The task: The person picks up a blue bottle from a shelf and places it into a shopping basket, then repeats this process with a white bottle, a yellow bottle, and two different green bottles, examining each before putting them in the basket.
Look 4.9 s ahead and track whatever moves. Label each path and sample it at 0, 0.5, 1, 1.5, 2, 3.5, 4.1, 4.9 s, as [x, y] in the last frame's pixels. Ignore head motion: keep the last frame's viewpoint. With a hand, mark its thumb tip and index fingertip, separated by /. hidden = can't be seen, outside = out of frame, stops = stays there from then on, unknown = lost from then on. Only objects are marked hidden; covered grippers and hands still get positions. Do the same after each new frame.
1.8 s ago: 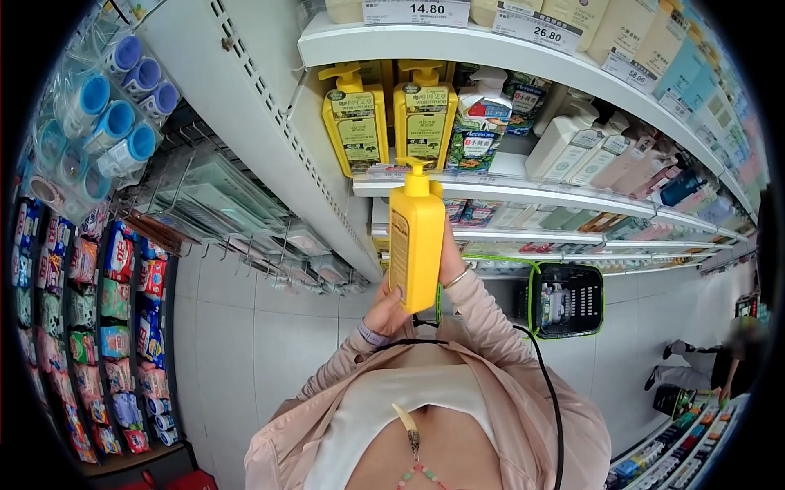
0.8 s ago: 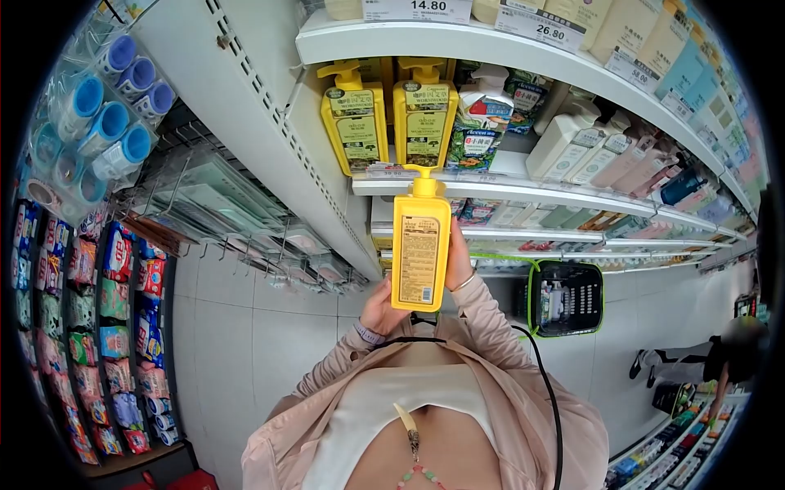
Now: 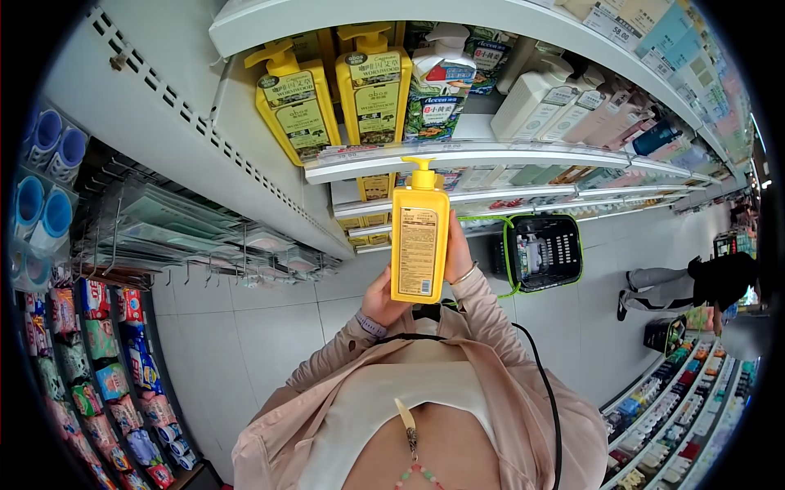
yellow pump bottle: [420, 239] [440, 248] [515, 299] [562, 320] [595, 285] [513, 259] stops
left hand: [386, 268]/[409, 258] [413, 279]/[433, 270] [499, 327]/[510, 320] [553, 332]/[561, 338] [597, 306]/[589, 296] [506, 277]/[502, 272] [532, 279]/[531, 283] [503, 346]/[499, 344]
right hand: [454, 212]/[426, 209] [481, 227]/[452, 223] [558, 292]/[538, 285] [587, 324]/[580, 309] [601, 282]/[610, 282] [526, 268]/[523, 269] [536, 282]/[530, 284] [580, 292]/[576, 294]

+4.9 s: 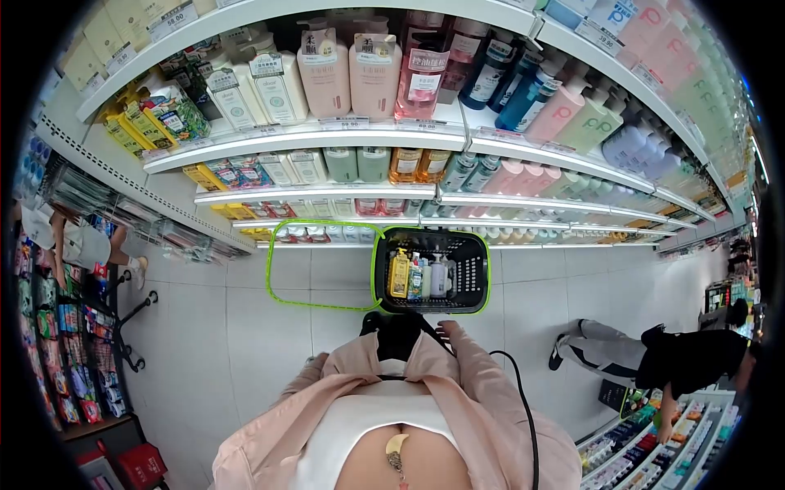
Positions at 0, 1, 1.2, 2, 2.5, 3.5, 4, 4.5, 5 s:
metallic teal-green pump bottle: [480, 175] [483, 174] [482, 174] [506, 201] [462, 219] [461, 229] [460, 232] [454, 222] [482, 212]
left hand: [333, 359]/[333, 356] [376, 322]/[375, 316] [371, 335]/[370, 331] [428, 232]/[430, 230] [437, 218]/[474, 224] [439, 230]/[480, 234] unknown
right hand: [438, 321]/[435, 323] [490, 167]/[497, 154] [489, 171]/[494, 159] [522, 173]/[527, 159] [497, 178]/[470, 175] [493, 198]/[467, 199] [493, 200]/[466, 201] [481, 214]/[463, 210] [503, 219]/[471, 214]

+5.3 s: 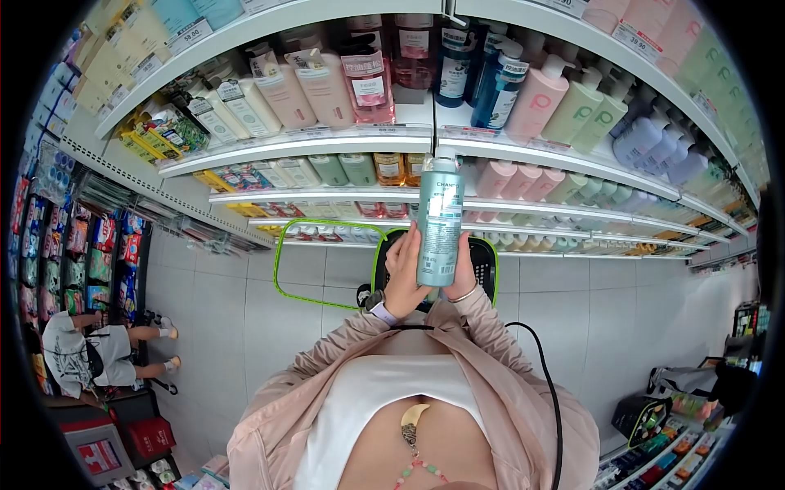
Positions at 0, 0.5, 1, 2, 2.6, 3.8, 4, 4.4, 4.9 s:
metallic teal-green pump bottle: [439, 224] [445, 224] [443, 238] [440, 261] [440, 299] [449, 286] stops

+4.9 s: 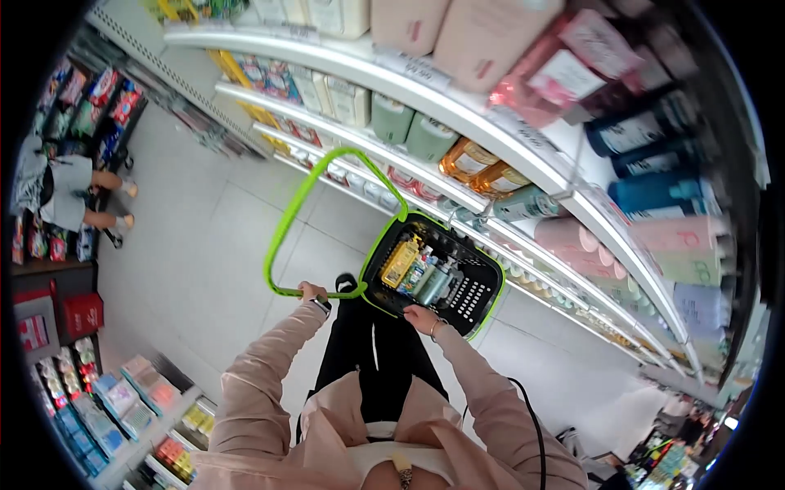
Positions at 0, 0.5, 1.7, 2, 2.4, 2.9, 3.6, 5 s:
left hand: [316, 296]/[311, 299] [301, 305]/[297, 298] [292, 302]/[302, 289] unknown
right hand: [404, 316]/[405, 311] [306, 267]/[325, 250] [272, 238]/[290, 237] [283, 253]/[299, 252] [355, 280]/[370, 281] [443, 324]/[452, 321] [495, 357]/[495, 355] [535, 347]/[533, 346]

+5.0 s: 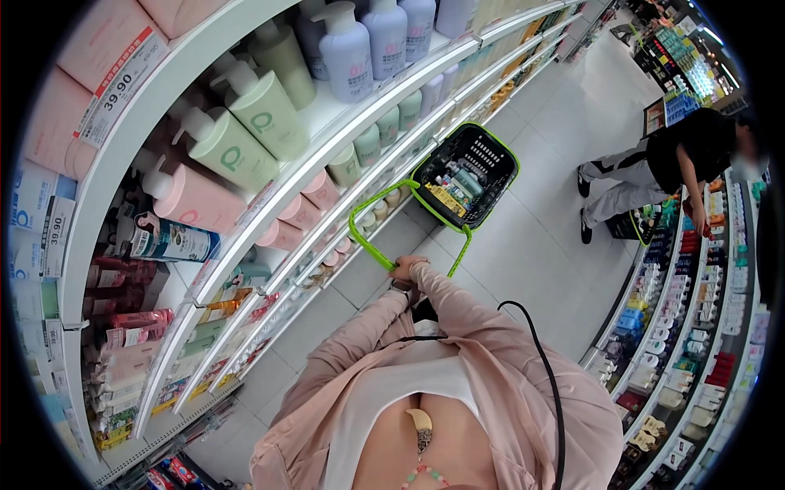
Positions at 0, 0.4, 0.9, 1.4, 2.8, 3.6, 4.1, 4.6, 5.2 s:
blue and cream gradient pump bottle: hidden hidden hidden hidden [516, 41] [512, 48] [550, 43] [577, 65] [575, 61]
right hand: [391, 276]/[399, 269] [405, 263]/[410, 259] [432, 228]/[435, 225] [510, 229]/[510, 235] [516, 50]/[512, 32] [514, 53]/[510, 42] [550, 44]/[543, 32] [570, 31]/[560, 32] [574, 38]/[563, 39]

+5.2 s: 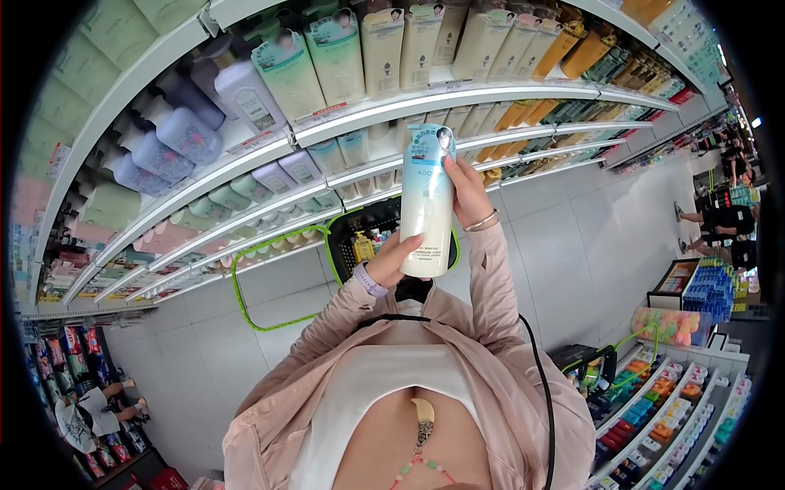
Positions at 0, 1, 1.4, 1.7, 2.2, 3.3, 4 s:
blue and cream gradient pump bottle: [427, 203] [448, 196] [448, 195] [447, 196] [446, 197] [433, 219] [396, 253]
left hand: [419, 235]/[434, 229] [450, 272]/[431, 218] [451, 271]/[433, 224] [451, 270]/[433, 224] [450, 271]/[435, 226] [429, 276]/[416, 247] [394, 257]/[398, 265]
right hand: [450, 157]/[434, 154] [493, 175]/[436, 159] [489, 173]/[433, 158] [488, 173]/[432, 160] [488, 175]/[431, 164] [447, 204]/[426, 203] [399, 256]/[403, 258]

